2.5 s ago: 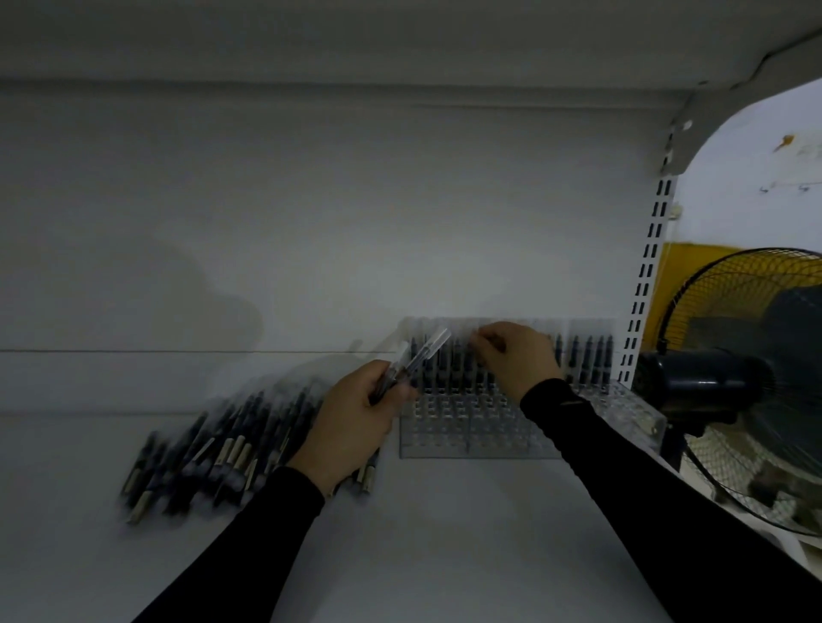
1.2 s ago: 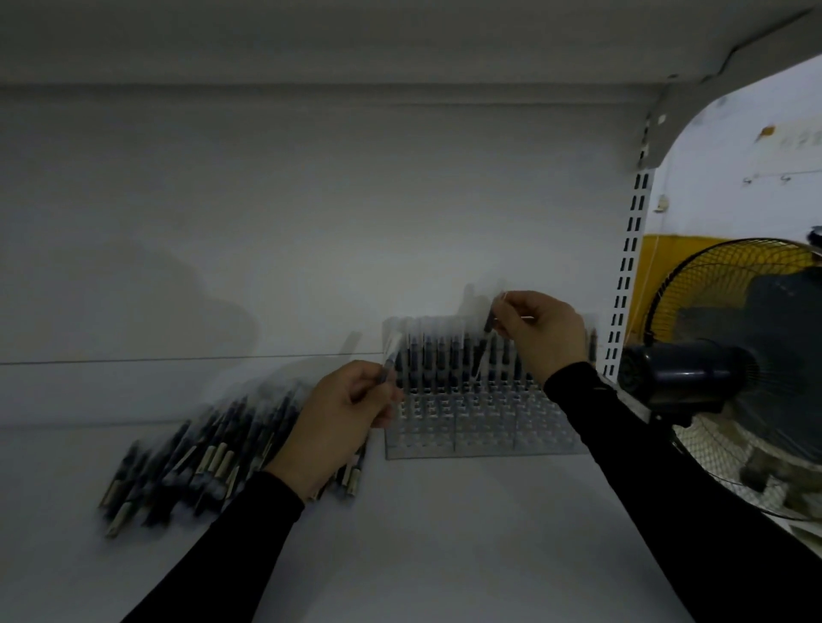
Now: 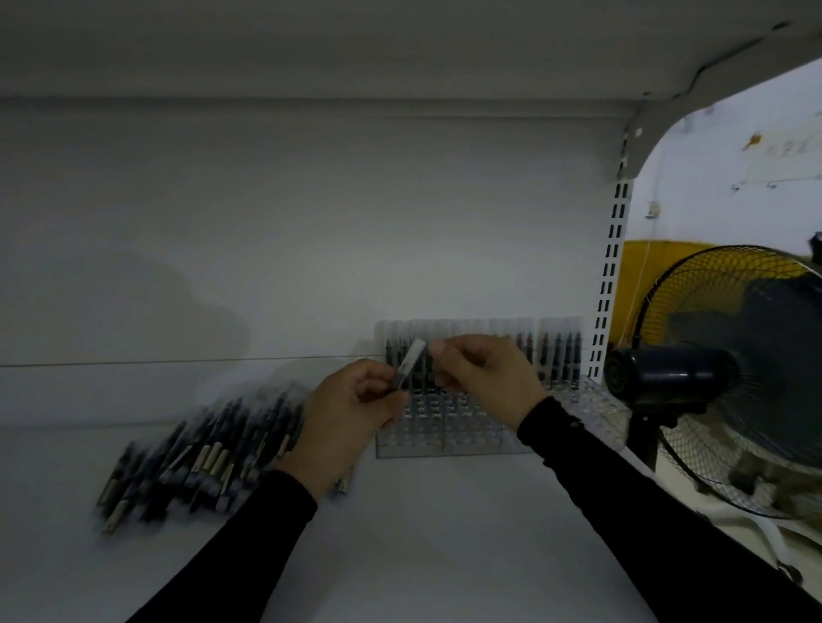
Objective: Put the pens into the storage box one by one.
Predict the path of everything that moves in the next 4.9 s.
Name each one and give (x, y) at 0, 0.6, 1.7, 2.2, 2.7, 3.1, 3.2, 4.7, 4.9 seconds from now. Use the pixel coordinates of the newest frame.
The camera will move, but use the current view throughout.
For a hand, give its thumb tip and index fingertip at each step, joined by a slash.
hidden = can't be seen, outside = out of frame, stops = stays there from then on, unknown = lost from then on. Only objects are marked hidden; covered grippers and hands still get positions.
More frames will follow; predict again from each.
black pen with clear cap: (399, 378) (499, 339) (476, 358) hidden hidden hidden hidden hidden hidden
bunch of black pens: hidden hidden hidden hidden hidden hidden hidden (124, 440) (150, 421)
left hand: (403, 392)/(397, 386) (448, 425)/(425, 392) (447, 440)/(425, 397) (455, 440)/(428, 386) (265, 428)/(237, 420) (205, 448)/(178, 450) (212, 442)/(180, 461) (177, 432)/(173, 431) (202, 402)/(208, 397)
right hand: (433, 345)/(434, 374) (524, 293)/(519, 300) (478, 337)/(477, 355) (488, 357)/(490, 362) (347, 440)/(362, 388) (234, 458)/(252, 413) (236, 458)/(254, 416) (239, 459)/(256, 416) (254, 418)/(266, 393)

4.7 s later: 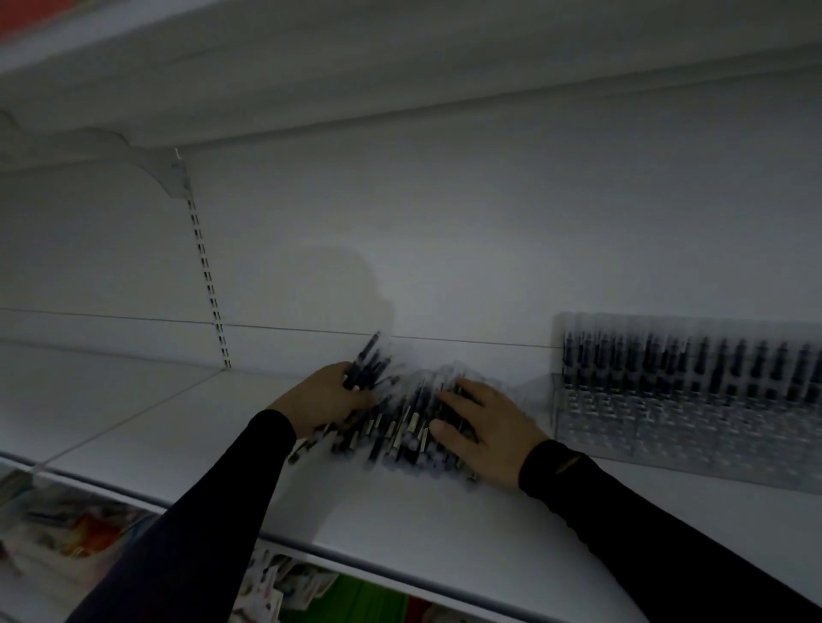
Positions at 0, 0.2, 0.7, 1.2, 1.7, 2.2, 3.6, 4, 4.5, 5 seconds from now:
bunch of black pens: (344, 392) (365, 380) (462, 382) (508, 365) (570, 358) (569, 359) (629, 359) (624, 357) (629, 358) (644, 368)
black pen with clear cap: hidden (397, 382) (496, 376) (688, 344) (744, 337) (690, 366) hidden hidden hidden hidden
black pen with clear cap: hidden hidden hidden hidden (597, 344) (596, 346) (754, 337) (715, 361) hidden hidden
black pen with clear cap: hidden hidden hidden hidden hidden hidden (666, 342) (662, 340) (675, 344) (708, 354)
left hand: (380, 393)/(375, 391) (403, 370)/(404, 367) (495, 372)/(501, 370) (540, 360)/(528, 362) (600, 352)/(593, 359) (600, 354)/(592, 355) (662, 362)/(653, 363) (659, 360)/(648, 358) (669, 366)/(663, 364) (689, 380)/(689, 375)
right hand: (434, 424)/(439, 390) (449, 390)/(451, 370) (511, 339)/(515, 373) (712, 284)/(687, 318) (760, 298)/(767, 294) (695, 344)/(702, 351) (791, 291)/(781, 301) (723, 317)/(722, 325) (738, 323)/(739, 361) (743, 312)/(735, 329)

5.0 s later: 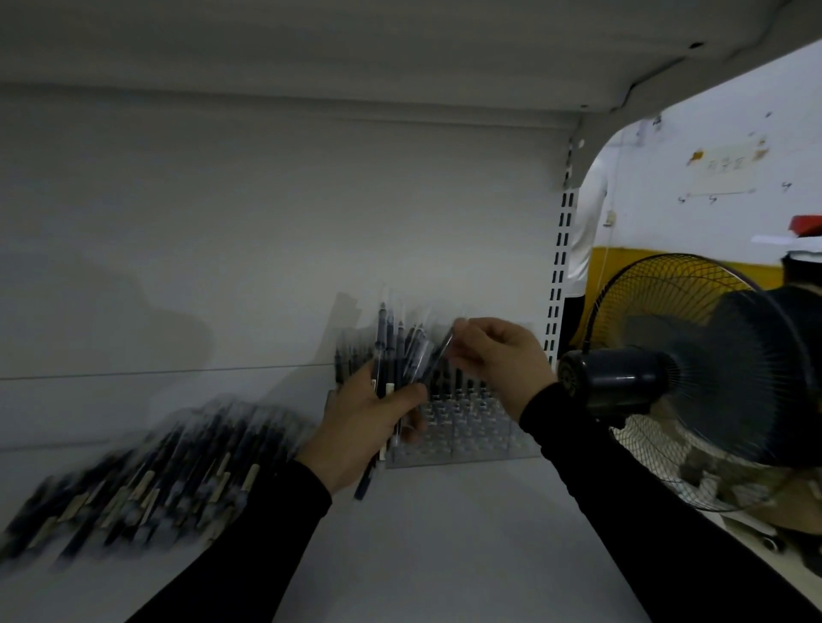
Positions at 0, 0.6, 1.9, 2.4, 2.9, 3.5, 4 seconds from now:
black pen with clear cap: (435, 360) (476, 348) hidden hidden hidden hidden hidden
black pen with clear cap: hidden hidden (447, 358) (488, 348) (478, 368) hidden hidden
black pen with clear cap: hidden hidden hidden hidden hidden (407, 408) (489, 360)
left hand: (423, 385)/(423, 380) (407, 372)/(402, 388) (412, 375)/(413, 390) (408, 382)/(410, 394) (412, 384)/(416, 378) (419, 385)/(421, 376) (410, 381)/(408, 389)
right hand: (457, 321)/(453, 336) (486, 310)/(488, 315) (481, 322)/(475, 331) (502, 307)/(503, 311) (479, 343)/(482, 347) (423, 374)/(422, 391) (520, 307)/(514, 315)

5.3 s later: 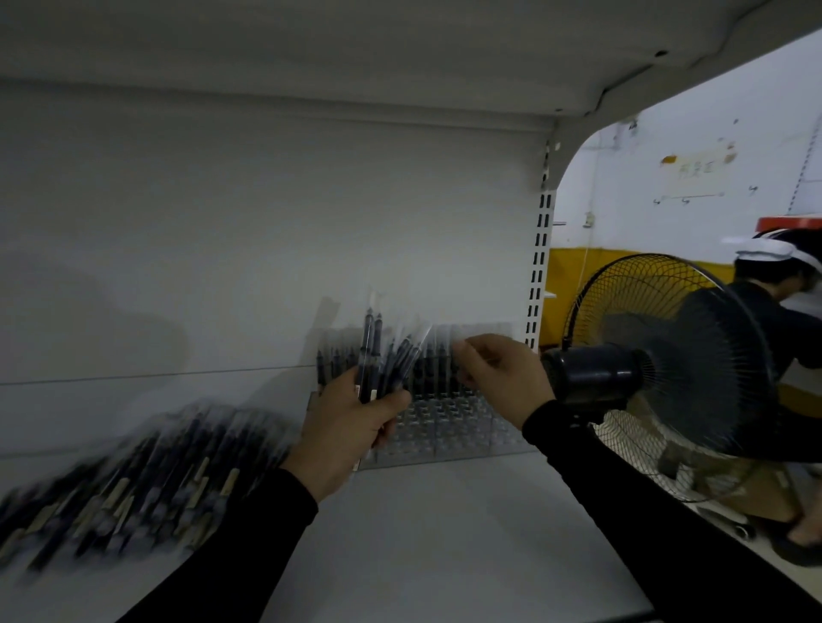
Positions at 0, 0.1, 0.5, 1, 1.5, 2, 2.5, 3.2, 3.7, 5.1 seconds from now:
bunch of black pens: (374, 379) (375, 380) (382, 381) (375, 380) (373, 381) (373, 382) (381, 386) (373, 384) (373, 384) (392, 388)
black pen with clear cap: (405, 367) (409, 369) (419, 374) (506, 342) (490, 352) (486, 367) hidden hidden hidden hidden
black pen with clear cap: hidden hidden hidden hidden hidden (409, 373) (421, 376) (506, 345) (498, 363) hidden
black pen with clear cap: hidden hidden hidden hidden hidden hidden (410, 371) (409, 372) (409, 371) (517, 343)
left hand: (403, 390)/(396, 395) (406, 393)/(399, 394) (412, 385)/(410, 397) (399, 385)/(394, 404) (397, 385)/(394, 404) (397, 384)/(403, 405) (408, 387)/(414, 400) (401, 383)/(408, 391) (400, 381)/(408, 390) (415, 392)/(424, 399)
right hand: (456, 343)/(455, 362) (441, 343)/(440, 372) (441, 351)/(437, 360) (523, 303)/(518, 306) (497, 307)/(496, 308) (485, 343)/(489, 348) (441, 349)/(437, 376) (521, 302)/(513, 309) (497, 335)/(499, 342) (531, 301)/(525, 305)

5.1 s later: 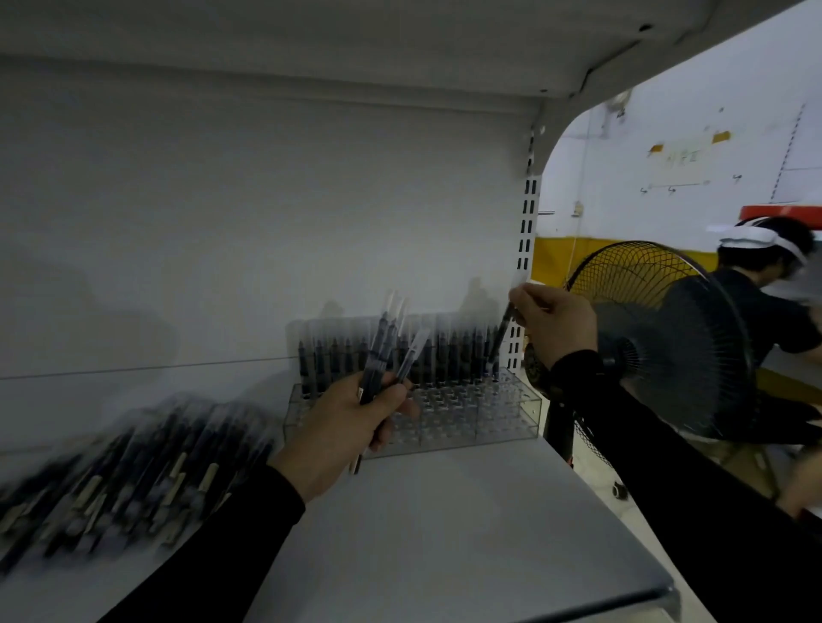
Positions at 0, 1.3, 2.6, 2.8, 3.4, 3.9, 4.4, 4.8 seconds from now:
bunch of black pens: (375, 379) (377, 380) (384, 378) (384, 377) (383, 378) (372, 376) (263, 357) (222, 364)
black pen with clear cap: (402, 372) (409, 371) (505, 346) (505, 347) (506, 354) hidden hidden hidden
black pen with clear cap: hidden hidden hidden hidden hidden (385, 379) (361, 356) (318, 349)
left hand: (398, 383)/(408, 389) (403, 383)/(416, 389) (397, 383)/(416, 392) (396, 383)/(415, 392) (395, 383)/(414, 391) (394, 385)/(409, 388) (277, 364)/(296, 380) (236, 365)/(256, 378)
right hand: (516, 289)/(510, 293) (423, 348)/(420, 368) (510, 317)/(507, 324) (513, 320)/(508, 328) (513, 336)/(511, 345) (424, 347)/(428, 385) (395, 312)/(382, 321) (326, 300)/(326, 307)

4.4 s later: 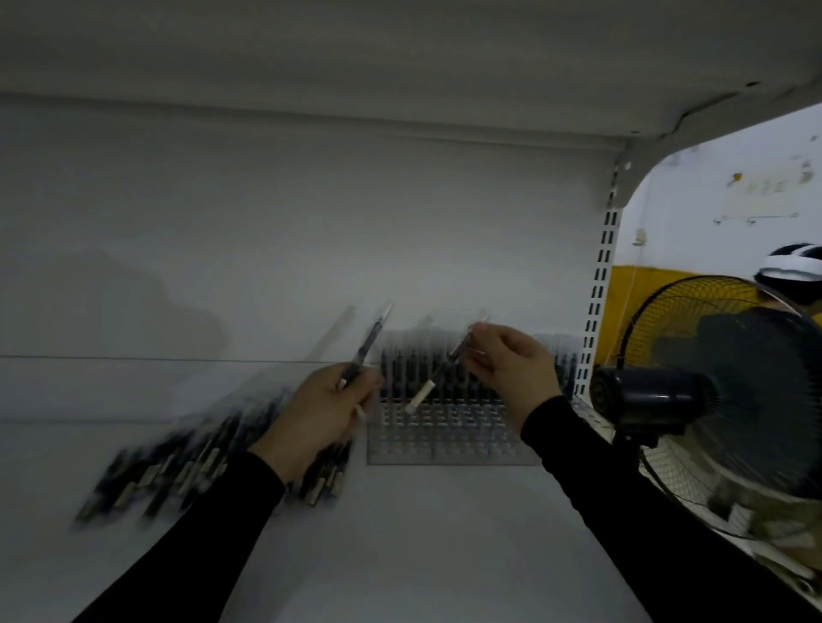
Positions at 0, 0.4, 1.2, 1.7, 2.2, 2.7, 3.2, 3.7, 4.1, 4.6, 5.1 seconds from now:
bunch of black pens: (358, 360) (323, 363) (330, 365) (359, 375) hidden hidden hidden hidden hidden hidden hidden
black pen with clear cap: (444, 367) (402, 358) (384, 379) hidden hidden hidden hidden hidden hidden hidden hidden
black pen with clear cap: hidden hidden hidden (372, 366) (413, 360) (400, 372) hidden hidden hidden hidden hidden
black pen with clear cap: hidden hidden hidden hidden (341, 380) (346, 377) (355, 378) (391, 383) (447, 349) (418, 359) (411, 375)
left hand: (371, 368)/(385, 383) (336, 365)/(350, 378) (335, 369)/(353, 372) (363, 383)/(380, 385) (339, 382)/(355, 378) (347, 389)/(351, 381) (359, 391)/(355, 384) (393, 405)/(386, 398) (417, 443)/(393, 398) (415, 452)/(397, 395) (414, 455)/(398, 395)
right hand: (478, 330)/(466, 337) (414, 314)/(411, 320) (390, 353)/(393, 365) (386, 345)/(380, 357) (428, 320)/(427, 327) (402, 348)/(406, 354) (411, 350)/(412, 369) (411, 349)/(407, 370) (465, 308)/(469, 308) (427, 316)/(428, 320) (413, 346)/(416, 361)

